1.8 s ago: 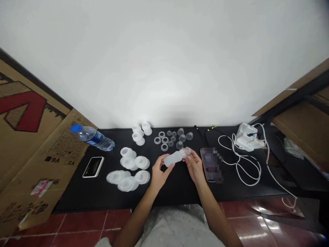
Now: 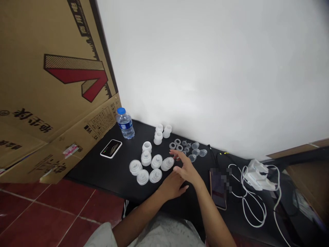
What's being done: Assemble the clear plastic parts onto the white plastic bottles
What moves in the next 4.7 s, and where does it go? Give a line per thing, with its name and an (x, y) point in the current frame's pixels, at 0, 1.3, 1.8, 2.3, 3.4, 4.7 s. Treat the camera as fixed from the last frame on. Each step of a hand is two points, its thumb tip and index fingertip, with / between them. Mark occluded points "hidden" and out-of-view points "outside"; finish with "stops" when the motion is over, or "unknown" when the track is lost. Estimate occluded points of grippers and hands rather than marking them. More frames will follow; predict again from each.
white plastic bottle: (147, 148) (163, 151) stops
clear plastic screw ring: (177, 155) (177, 155) (177, 155) (177, 155) (181, 169) (185, 170)
clear silicone nipple: (184, 152) (184, 152) (184, 152) (185, 154) (189, 169) (187, 169)
left hand: (187, 187)/(191, 177) (186, 185)/(190, 180) (186, 183)/(191, 179) (182, 176)/(187, 166) (185, 172)/(188, 166) (188, 174)/(187, 167)
right hand: (171, 167)/(171, 151) (166, 143)/(168, 157) (189, 147)/(186, 147) (187, 153)/(186, 154) (191, 171)/(190, 166) (190, 176)/(192, 167)

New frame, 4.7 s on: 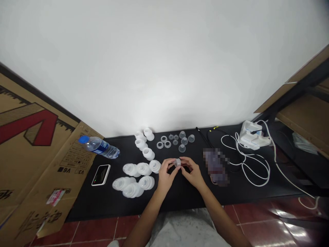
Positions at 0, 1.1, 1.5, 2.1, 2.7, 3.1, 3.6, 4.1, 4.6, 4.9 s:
left hand: (178, 167)/(176, 161) (174, 164)/(177, 164) (174, 164)/(177, 164) (174, 164)/(177, 164) (173, 164)/(175, 164) (172, 163)/(174, 164) (173, 165)/(175, 165) (172, 163)/(174, 162) (173, 162)/(173, 161) (178, 165)/(177, 162)

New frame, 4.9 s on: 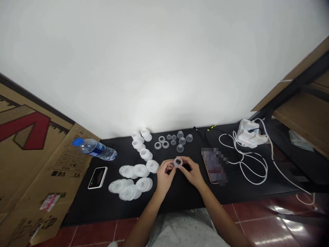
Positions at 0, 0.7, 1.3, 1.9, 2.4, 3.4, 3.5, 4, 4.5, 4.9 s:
white plastic bottle: (146, 154) (146, 154) (146, 154) (146, 154) (146, 154) (146, 154) (146, 154) (146, 154) (165, 151) (170, 157)
clear plastic screw ring: (178, 162) (175, 164) (177, 165) (179, 166) (179, 166) (180, 167) (180, 167) (179, 169) (178, 169) (176, 165)
left hand: (176, 166)/(175, 163) (177, 168)/(174, 160) (178, 169)/(177, 163) (181, 169)/(179, 163) (181, 169)/(179, 164) (182, 171)/(181, 164) (182, 171)/(180, 164) (182, 172)/(180, 164) (180, 171)/(181, 163) (177, 168)/(174, 162)
right hand: (179, 165)/(178, 158) (179, 165)/(177, 158) (181, 163)/(180, 164) (183, 161)/(182, 163) (183, 162)/(182, 164) (187, 157)/(185, 158) (185, 158)/(182, 158) (146, 151)/(141, 152) (174, 146)/(169, 153) (179, 166)/(175, 163)

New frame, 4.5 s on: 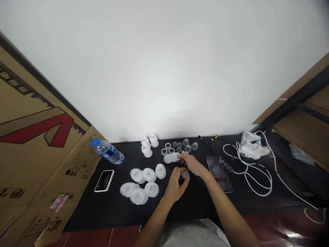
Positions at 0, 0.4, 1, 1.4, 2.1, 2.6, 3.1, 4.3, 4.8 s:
white plastic bottle: (172, 158) (176, 164) (180, 169) (180, 172) (181, 175) (180, 177) (180, 174) stops
clear plastic screw ring: (185, 175) (183, 171) (192, 171) (198, 167) (194, 169) (193, 171) (192, 168) (189, 168) (188, 167)
clear silicone nipple: (185, 174) (183, 171) (195, 171) (200, 166) (198, 168) (196, 168) (196, 167) (192, 166) (192, 164)
left hand: (187, 178)/(188, 170) (184, 174)/(182, 168) (186, 175)/(181, 164) (183, 173)/(181, 167) (184, 177)/(181, 171) (183, 175)/(181, 172) (184, 175)/(180, 169) (180, 171)/(180, 171) (180, 172)/(179, 169)
right hand: (182, 152)/(176, 159) (187, 172)/(181, 169) (187, 170)/(186, 172) (196, 163)/(193, 163) (192, 168)/(186, 165) (192, 170)/(186, 164) (194, 167)/(189, 163) (192, 172)/(191, 160) (200, 165)/(193, 167)

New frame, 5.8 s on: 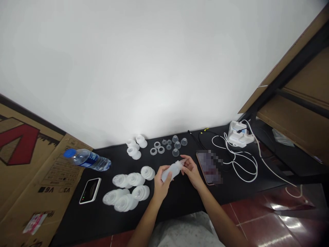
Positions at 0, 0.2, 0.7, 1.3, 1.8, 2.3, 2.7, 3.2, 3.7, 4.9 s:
right hand: (181, 167)/(182, 156) (181, 167)/(182, 156) (181, 167)/(182, 156) (181, 165)/(182, 157) (182, 166)/(183, 155) (181, 166)/(183, 158) (182, 165)/(182, 155) (181, 165)/(183, 158) (181, 165)/(179, 159) (183, 162)/(182, 163)

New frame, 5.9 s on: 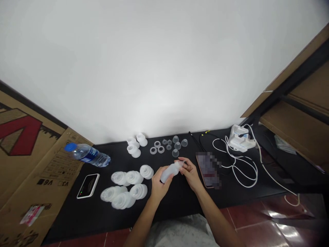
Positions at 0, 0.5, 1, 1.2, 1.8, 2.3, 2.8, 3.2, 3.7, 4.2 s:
white plastic bottle: (169, 173) (169, 172) (165, 168) (166, 167) (168, 168) stops
clear plastic screw ring: (177, 166) (178, 166) (172, 160) (172, 158) (176, 162) stops
clear silicone nipple: (181, 163) (180, 163) (174, 156) (175, 154) (179, 159) stops
clear plastic dome cap: (175, 153) (175, 153) (175, 153) (179, 157) (183, 156) (179, 157) stops
left hand: (171, 173)/(171, 168) (171, 173)/(170, 168) (163, 168)/(161, 163) (164, 168)/(163, 165) (168, 169)/(166, 165) (168, 169)/(166, 164) (168, 169)/(166, 164) stops
right hand: (179, 168)/(179, 159) (183, 162)/(180, 162) (176, 161)/(171, 152) (178, 160)/(175, 154) (188, 155)/(188, 152) (179, 163)/(181, 153) (176, 165)/(181, 153) (176, 165)/(181, 157) (178, 166)/(180, 154) (178, 167)/(180, 154)

